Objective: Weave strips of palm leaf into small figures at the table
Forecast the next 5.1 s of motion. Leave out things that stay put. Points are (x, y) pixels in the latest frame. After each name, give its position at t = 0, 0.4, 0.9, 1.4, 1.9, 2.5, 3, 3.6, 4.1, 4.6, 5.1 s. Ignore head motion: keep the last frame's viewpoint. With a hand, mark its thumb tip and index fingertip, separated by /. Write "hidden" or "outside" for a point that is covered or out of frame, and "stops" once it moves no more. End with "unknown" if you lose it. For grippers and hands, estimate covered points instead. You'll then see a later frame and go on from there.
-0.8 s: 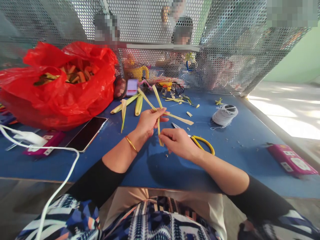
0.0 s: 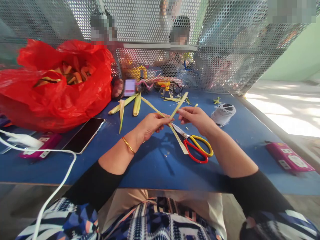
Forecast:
woven palm leaf strips: (170, 120) (170, 127) (174, 127) (174, 128) (169, 121) (168, 112) (165, 118) (169, 122) (170, 126) (174, 128) (169, 121)
left hand: (174, 119)/(173, 121) (177, 127)/(174, 130) (178, 129)/(178, 135) (182, 126)/(180, 135) (174, 115)/(177, 121) (172, 114)/(172, 111) (173, 118)/(168, 120) (173, 118)/(172, 125) (177, 124)/(175, 131) (179, 129)/(175, 134) (172, 111)/(175, 124)
right hand: (174, 112)/(177, 118) (174, 110)/(178, 120) (167, 119)/(171, 125) (173, 113)/(175, 121) (179, 109)/(177, 111) (168, 121)/(168, 130) (170, 121)/(173, 128) (170, 114)/(173, 118) (173, 114)/(178, 120) (170, 117)/(174, 122) (189, 99)/(188, 106)

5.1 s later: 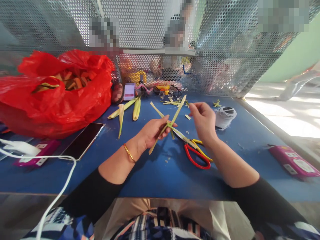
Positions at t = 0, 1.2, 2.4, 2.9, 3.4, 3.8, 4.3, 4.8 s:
woven palm leaf strips: (170, 125) (167, 117) (170, 124) (171, 130) (172, 135) (170, 129) (167, 119) (165, 118)
left hand: (173, 115)/(176, 128) (170, 119)/(170, 115) (177, 124)/(175, 128) (176, 131)/(176, 136) (177, 136)/(178, 141) (173, 125)/(175, 130) (171, 122)/(173, 121) (171, 121)/(171, 120)
right hand: (189, 103)/(189, 109) (169, 124)/(172, 134) (170, 117)/(174, 124) (175, 115)/(176, 121) (170, 120)/(171, 125) (174, 113)/(177, 121) (182, 111)/(182, 117) (166, 129)/(168, 137)

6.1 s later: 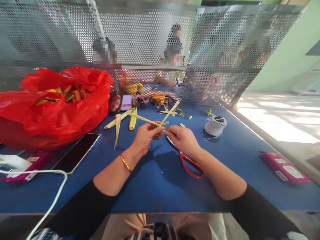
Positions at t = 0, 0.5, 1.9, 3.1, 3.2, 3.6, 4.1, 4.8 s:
woven palm leaf strips: (161, 125) (162, 130) (168, 141) (162, 133) (162, 133) (174, 153) (162, 136) (163, 132)
left hand: (165, 128)/(161, 124) (166, 132)/(164, 130) (174, 139)/(171, 142) (166, 132)/(165, 133) (167, 132)/(165, 133) (179, 152)/(178, 160) (162, 132)/(165, 139) (166, 132)/(167, 133)
right hand: (166, 132)/(167, 138) (167, 126)/(171, 135) (168, 127)/(172, 133) (167, 141)/(173, 145) (168, 140)/(174, 146) (163, 132)/(165, 135) (167, 132)/(166, 137) (165, 137)/(165, 140)

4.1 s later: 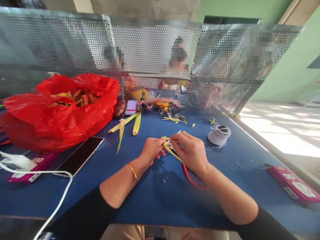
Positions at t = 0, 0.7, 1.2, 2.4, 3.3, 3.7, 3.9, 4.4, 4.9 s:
left hand: (166, 139)/(168, 146) (170, 139)/(171, 140) (172, 139)/(170, 138) (168, 140)/(169, 135) (168, 139)/(163, 136) (169, 141)/(164, 138) (171, 142)/(166, 140) (170, 141)/(166, 140) (171, 143)/(168, 142)
right hand: (171, 139)/(170, 144) (169, 144)/(169, 147) (161, 152)/(161, 153) (166, 146)/(161, 149) (175, 143)/(170, 138) (171, 138)/(171, 140) (175, 130)/(173, 135) (174, 141)/(175, 148) (173, 141)/(176, 147)

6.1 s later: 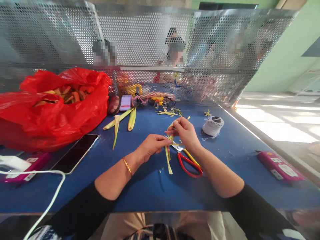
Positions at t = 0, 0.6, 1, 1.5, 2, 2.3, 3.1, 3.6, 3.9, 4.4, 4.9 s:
woven palm leaf strips: (170, 138) (153, 123) (157, 125) (157, 126) (157, 126) (161, 132) (163, 137) (166, 141) (166, 141) (161, 128) (159, 128)
left hand: (174, 141)/(172, 146) (158, 122)/(157, 126) (162, 127)/(162, 126) (160, 127)/(160, 125) (162, 127)/(160, 127) (165, 127)/(166, 133) (167, 139)/(168, 142) (176, 144)/(170, 153) (172, 142)/(169, 150) (164, 127)/(164, 127) (163, 126)/(162, 127)
right hand: (171, 121)/(174, 125) (151, 148)/(153, 152) (154, 142)/(156, 147) (161, 134)/(163, 137) (163, 131)/(165, 140) (164, 125)/(167, 130) (168, 125)/(174, 136) (162, 134)/(167, 139) (166, 130)/(165, 133) (156, 140)/(157, 148) (162, 134)/(162, 140)

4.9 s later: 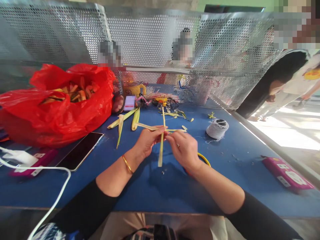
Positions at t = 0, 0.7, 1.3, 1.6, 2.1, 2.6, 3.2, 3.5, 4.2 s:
woven palm leaf strips: (164, 129) (165, 132) (169, 138) (168, 140) (172, 143) (164, 129) (165, 124) (164, 124) (167, 135)
left hand: (168, 127)/(167, 128) (171, 131)/(168, 135) (174, 136)/(173, 142) (171, 139)/(172, 144) (180, 147)/(178, 154) (169, 130)/(168, 128) (162, 137)/(167, 122) (157, 131)/(166, 123) (171, 134)/(170, 132)
right hand: (167, 135)/(166, 141) (167, 139)/(171, 146) (172, 126)/(173, 135) (177, 123)/(182, 138) (169, 133)/(171, 138) (163, 138)/(168, 148) (169, 131)/(171, 139) (173, 130)/(174, 138) (173, 127)/(173, 132)

